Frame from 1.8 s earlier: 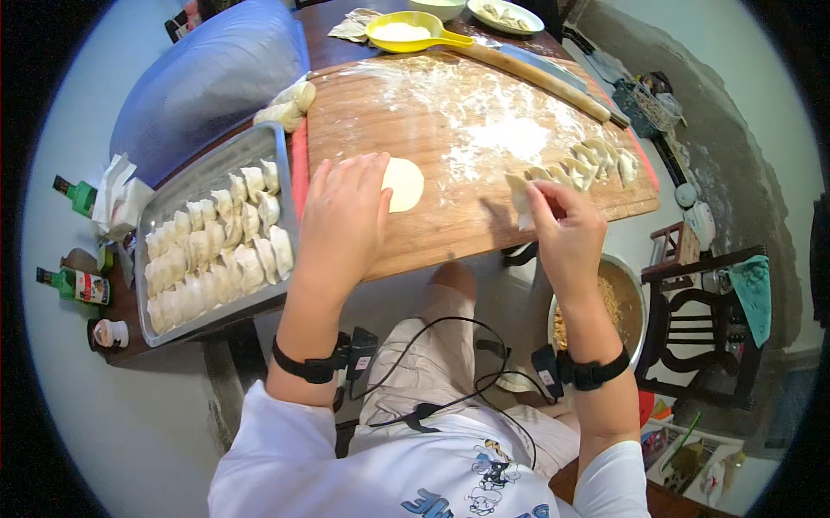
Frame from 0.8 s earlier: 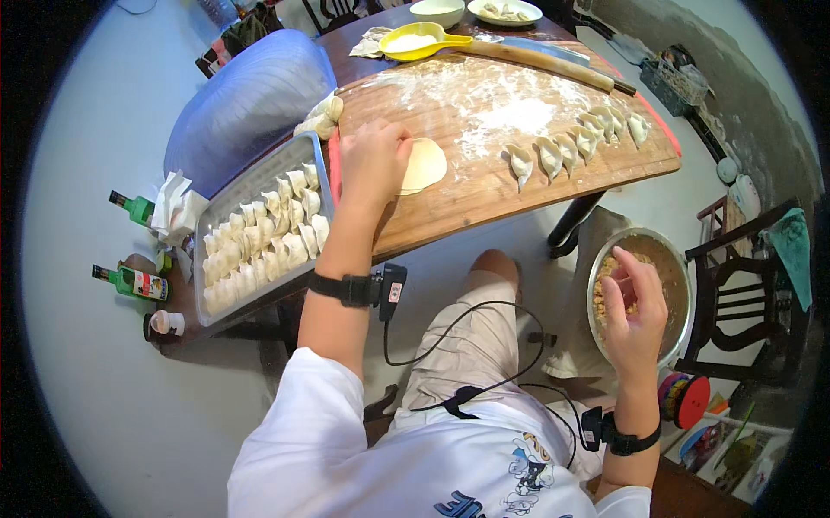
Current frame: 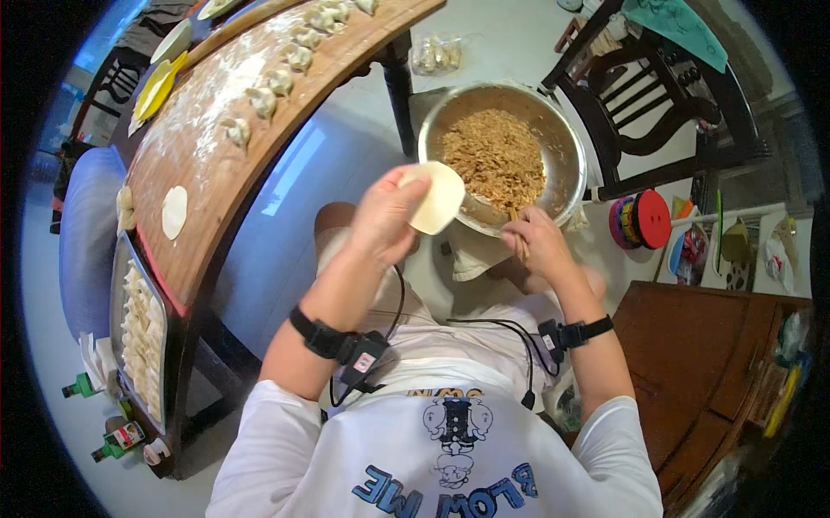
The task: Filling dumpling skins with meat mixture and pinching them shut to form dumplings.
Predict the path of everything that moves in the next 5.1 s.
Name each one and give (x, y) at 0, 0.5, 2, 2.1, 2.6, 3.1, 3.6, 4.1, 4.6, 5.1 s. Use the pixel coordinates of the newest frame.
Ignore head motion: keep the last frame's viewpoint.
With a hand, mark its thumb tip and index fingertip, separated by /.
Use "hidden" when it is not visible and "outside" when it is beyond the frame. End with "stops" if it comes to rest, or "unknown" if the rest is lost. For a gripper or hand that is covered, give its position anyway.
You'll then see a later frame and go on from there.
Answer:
dumpling skin: (437, 197) (465, 214) (469, 183) (475, 187) (472, 191) (464, 189) (452, 185) (476, 209) (524, 253) (525, 265)
pair of wooden chopsticks: (517, 236) (555, 205) (577, 229) (568, 234) (556, 224) (555, 220) (565, 217) (530, 235) (559, 227) (559, 227)
left hand: (427, 176)/(429, 167) (454, 203)/(465, 196) (440, 169)/(472, 159) (445, 171)/(477, 162) (441, 174)/(478, 160) (436, 174)/(471, 159) (424, 171)/(456, 157) (445, 184)/(479, 185) (529, 288)/(539, 227) (539, 280)/(551, 230)
right hand: (516, 243)/(508, 222) (548, 205)/(542, 200) (635, 237)/(611, 230) (627, 235)/(601, 231) (623, 228)/(596, 221) (621, 223)/(594, 216) (632, 215)/(602, 210) (537, 238)/(534, 219) (530, 260)/(548, 251) (528, 265)/(547, 246)

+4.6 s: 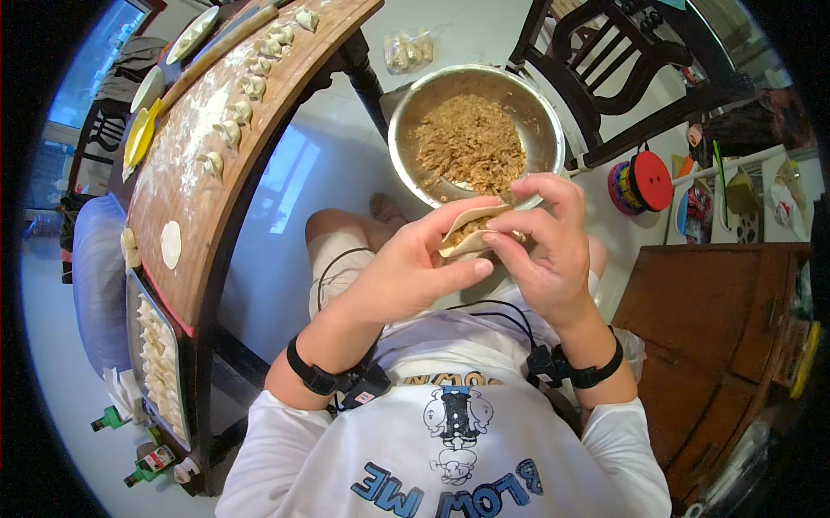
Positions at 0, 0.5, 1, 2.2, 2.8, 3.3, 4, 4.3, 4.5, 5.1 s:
dumpling skin: (473, 232) (467, 244) (475, 229) (460, 259) (455, 282) (391, 259) (327, 236) (273, 248) (218, 192) (201, 142)
left hand: (489, 267)/(496, 204) (488, 257)/(498, 204) (467, 241)/(477, 209) (462, 279)/(461, 225) (485, 310)/(466, 260) (400, 293)/(426, 265) (350, 245)/(343, 209) (297, 257)/(277, 215) (230, 244)/(187, 209) (213, 250)/(183, 237)
right hand: (492, 239)/(504, 226) (483, 243)/(496, 221) (492, 226)/(500, 215) (492, 249)/(431, 195) (513, 293)/(416, 229) (415, 317)/(373, 232) (333, 241)/(311, 207) (286, 244)/(258, 228) (233, 177)/(223, 168) (200, 128)/(200, 116)

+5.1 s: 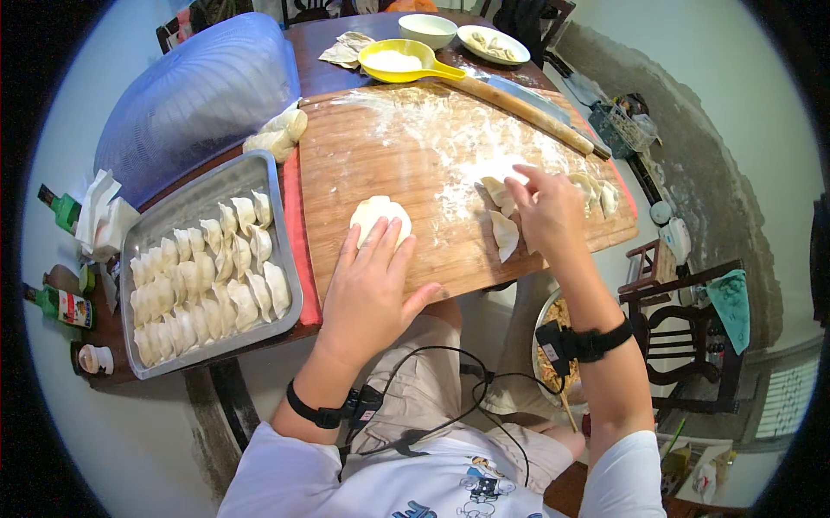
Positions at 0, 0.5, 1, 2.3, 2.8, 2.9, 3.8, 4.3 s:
dumpling skin: (381, 220) (392, 239) (448, 296) (554, 403) (551, 404) (551, 403) (550, 399) (547, 395)
pair of wooden chopsticks: (567, 407) hidden hidden (598, 400) (598, 396) (599, 395) (597, 384) (592, 377)
left hand: (432, 287)/(408, 236) (405, 285)/(391, 259) (438, 293)/(446, 261) (542, 400)/(551, 398) (538, 399)/(548, 397) unknown
right hand: (515, 185)/(519, 172) (407, 213)/(398, 197) (472, 305)/(469, 295) (589, 395)/(587, 391) (592, 388)/(589, 386) (593, 389)/(590, 387) (593, 376)/(586, 374) (591, 366)/(583, 366)

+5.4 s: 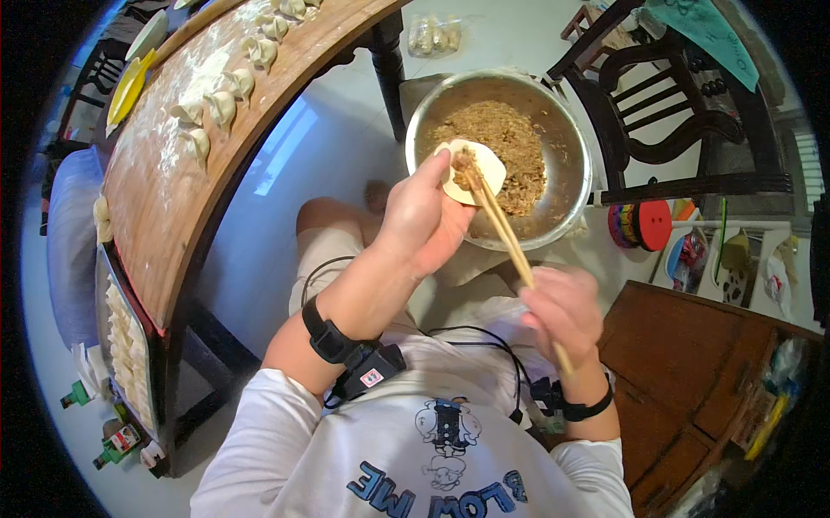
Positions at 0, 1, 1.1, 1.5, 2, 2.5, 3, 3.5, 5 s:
dumpling skin: (471, 172) (471, 218) (471, 217) (446, 203) (480, 245) (493, 308) (499, 314) (514, 308) (499, 416)
pair of wooden chopsticks: (516, 256) (552, 241) (553, 241) (581, 225) (525, 257) (525, 257) (525, 257) (525, 257) hidden
left hand: (442, 149)/(473, 144) (443, 185)/(483, 188) (444, 186)/(484, 190) (419, 180)/(449, 178) (457, 217)/(491, 214) (501, 336)/(524, 272) (517, 341)/(539, 249) (493, 315)/(509, 295) (524, 452)/(518, 386)
right hand: (524, 312)/(533, 290) (628, 244)/(598, 240) (626, 242)/(596, 239) (603, 225)/(587, 218) (520, 277)/(526, 249) (513, 302)/(537, 296) (523, 311)/(531, 298) (522, 309)/(526, 304) (546, 435)/(484, 359)

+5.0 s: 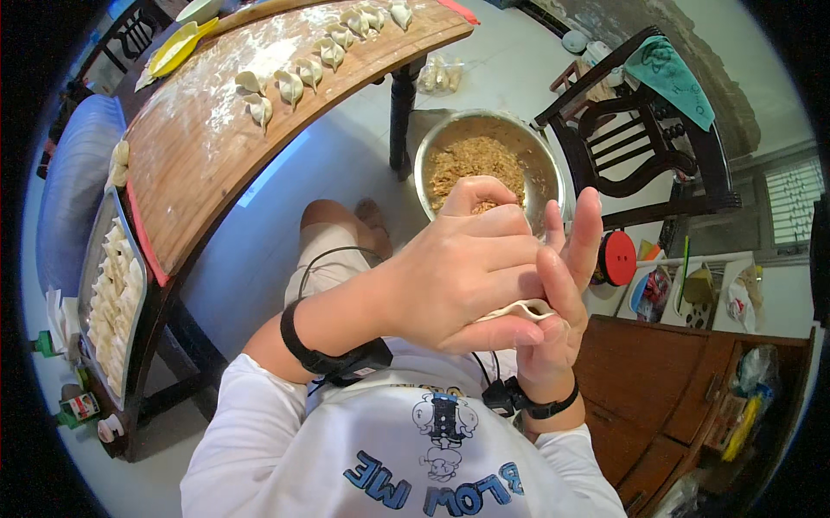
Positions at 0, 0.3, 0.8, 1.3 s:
dumpling skin: (519, 311) (507, 316) (475, 327) (494, 283)
left hand: (540, 344)/(528, 297) (529, 325)/(507, 305) (513, 312)/(519, 295) (493, 318)/(509, 283)
right hand: (556, 321)/(512, 254) (542, 327)/(500, 266) (524, 327)/(478, 256) (505, 293)/(486, 222)

